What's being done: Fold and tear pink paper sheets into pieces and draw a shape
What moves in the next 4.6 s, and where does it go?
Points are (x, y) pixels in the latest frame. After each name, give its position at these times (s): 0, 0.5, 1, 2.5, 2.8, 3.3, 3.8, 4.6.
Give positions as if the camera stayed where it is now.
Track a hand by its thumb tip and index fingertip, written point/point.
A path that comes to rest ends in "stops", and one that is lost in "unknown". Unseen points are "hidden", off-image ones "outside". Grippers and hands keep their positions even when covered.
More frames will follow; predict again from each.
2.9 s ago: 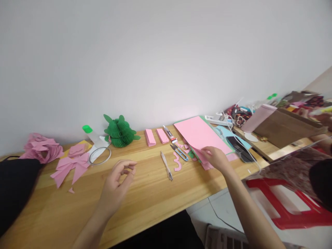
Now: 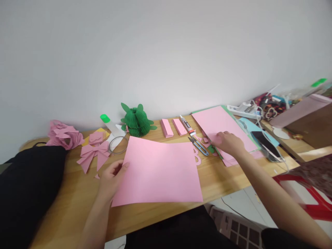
pink paper sheet: (160, 172) (160, 171) (145, 172) (207, 186) (209, 189) (191, 163) (171, 134) hidden
pink paper sheet: (220, 129) (225, 125) (172, 192) (163, 170) (167, 171) (172, 168) (158, 152) (170, 156)
left hand: (132, 162)/(129, 163) (131, 163)/(129, 163) (122, 160)/(126, 165) (126, 164)/(126, 158) (133, 165)/(132, 158) (135, 166)/(126, 154) (116, 173)/(107, 165) (166, 191)/(163, 168)
right hand: (212, 141)/(217, 137) (227, 133)/(225, 136) (183, 183)/(179, 179) (202, 162)/(206, 168) (202, 164)/(206, 170) (205, 163)/(202, 162) (200, 167)/(198, 158) (162, 199)/(159, 171)

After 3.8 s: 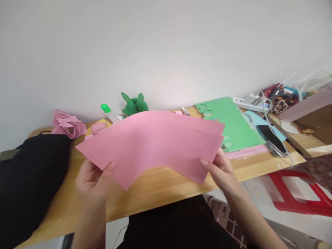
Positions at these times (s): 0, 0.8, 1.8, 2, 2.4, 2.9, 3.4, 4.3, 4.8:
pink paper sheet: (158, 142) (170, 147) (158, 166) (158, 165) (158, 166) (164, 155) (163, 158) (167, 164) (158, 170)
left hand: (116, 160)/(108, 153) (165, 180)/(163, 158) (157, 173)/(155, 165) (158, 172)/(156, 165) (157, 172)/(152, 172) (157, 162)/(153, 164) (152, 166)/(147, 164) (151, 160)/(145, 148) unknown
right hand: (200, 158)/(198, 149) (160, 187)/(159, 161) (173, 171)/(167, 167) (171, 170)/(165, 166) (171, 167)/(163, 165) (170, 159)/(166, 162) (189, 137)/(184, 137) (184, 134)/(184, 138) (184, 141)/(186, 146)

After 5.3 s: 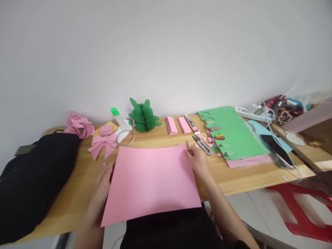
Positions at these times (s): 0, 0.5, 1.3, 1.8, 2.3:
left hand: (117, 163)/(118, 160) (129, 154)/(127, 148) (165, 136)/(168, 136) (166, 137)/(170, 136) (171, 140)/(175, 138)
right hand: (186, 151)/(183, 153) (186, 126)/(188, 123) (180, 129)/(185, 121) stops

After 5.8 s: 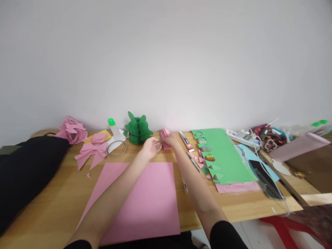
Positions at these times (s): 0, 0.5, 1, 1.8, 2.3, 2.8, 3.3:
left hand: (157, 134)/(159, 136) (164, 133)/(164, 135) (166, 133)/(165, 133) (166, 149)/(165, 139) (166, 149)/(165, 141) (166, 146)/(166, 139) (168, 141)/(166, 139)

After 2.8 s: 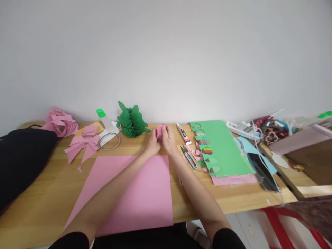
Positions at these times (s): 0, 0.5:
right hand: (163, 127)/(159, 127) (160, 139)/(161, 131)

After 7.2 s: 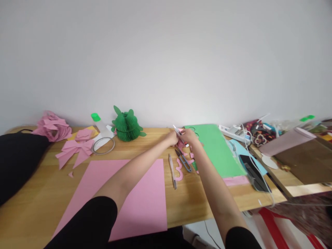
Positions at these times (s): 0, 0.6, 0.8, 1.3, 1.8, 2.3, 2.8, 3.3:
pink paper sheet: (124, 197) (124, 197) (124, 197) (124, 196) (126, 197) (121, 210) (139, 184) (135, 190)
left hand: (183, 140)/(181, 138) (168, 147)/(168, 149) (152, 157)/(153, 157) (100, 196)/(105, 188) outside outside (136, 197)/(138, 178) (118, 184)/(124, 169)

